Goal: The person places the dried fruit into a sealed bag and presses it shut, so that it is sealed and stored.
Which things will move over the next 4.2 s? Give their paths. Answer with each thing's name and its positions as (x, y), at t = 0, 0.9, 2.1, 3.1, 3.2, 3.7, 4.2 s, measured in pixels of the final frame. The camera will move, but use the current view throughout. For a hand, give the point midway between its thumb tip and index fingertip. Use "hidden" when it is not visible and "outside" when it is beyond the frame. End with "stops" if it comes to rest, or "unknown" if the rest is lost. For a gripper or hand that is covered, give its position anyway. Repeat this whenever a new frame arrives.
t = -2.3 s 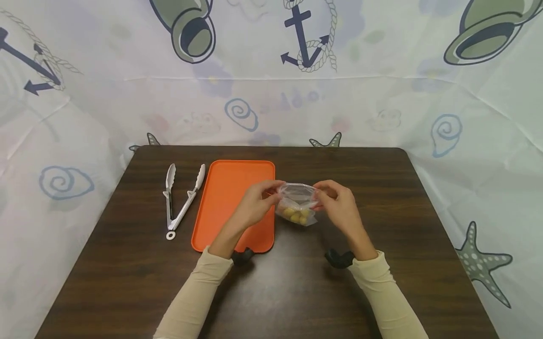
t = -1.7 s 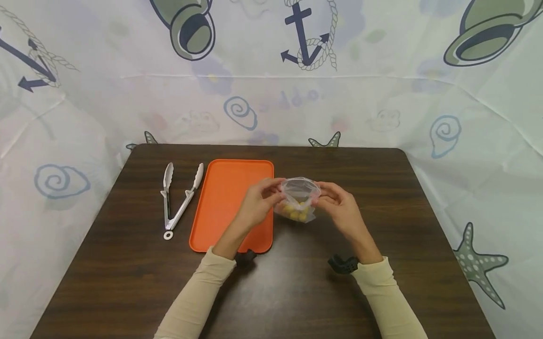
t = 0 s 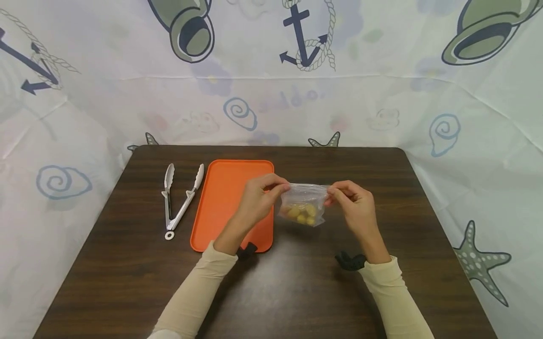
clear zip bag of yellow dried fruit: (304, 203) (304, 184) (301, 186) (311, 198) (310, 197) (305, 202) (300, 206)
left hand: (284, 187) (281, 162) (280, 184) (284, 188) (284, 185) (278, 185) (275, 182)
right hand: (322, 190) (309, 210) (321, 177) (329, 183) (328, 184) (324, 190) (319, 193)

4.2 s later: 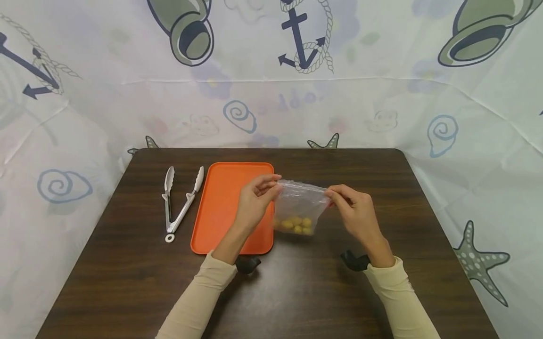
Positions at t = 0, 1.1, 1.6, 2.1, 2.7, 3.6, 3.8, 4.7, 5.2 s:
left hand: (275, 183) (272, 185) (269, 183) (271, 184) (282, 192) (288, 196) (287, 196) (296, 199) (297, 201)
right hand: (319, 194) (315, 199) (310, 201) (309, 199) (319, 197) (317, 198) (316, 200) (304, 199) (301, 201)

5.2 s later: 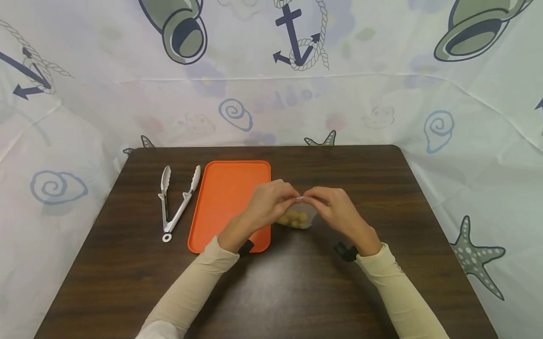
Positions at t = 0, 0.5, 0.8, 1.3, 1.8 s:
clear zip bag of yellow dried fruit: (297, 213) (299, 212) (298, 212) (296, 232) (299, 209)
left hand: (293, 200) (284, 201) (281, 200) (275, 204) (275, 185)
right hand: (296, 200) (306, 204) (309, 203) (306, 207) (302, 187)

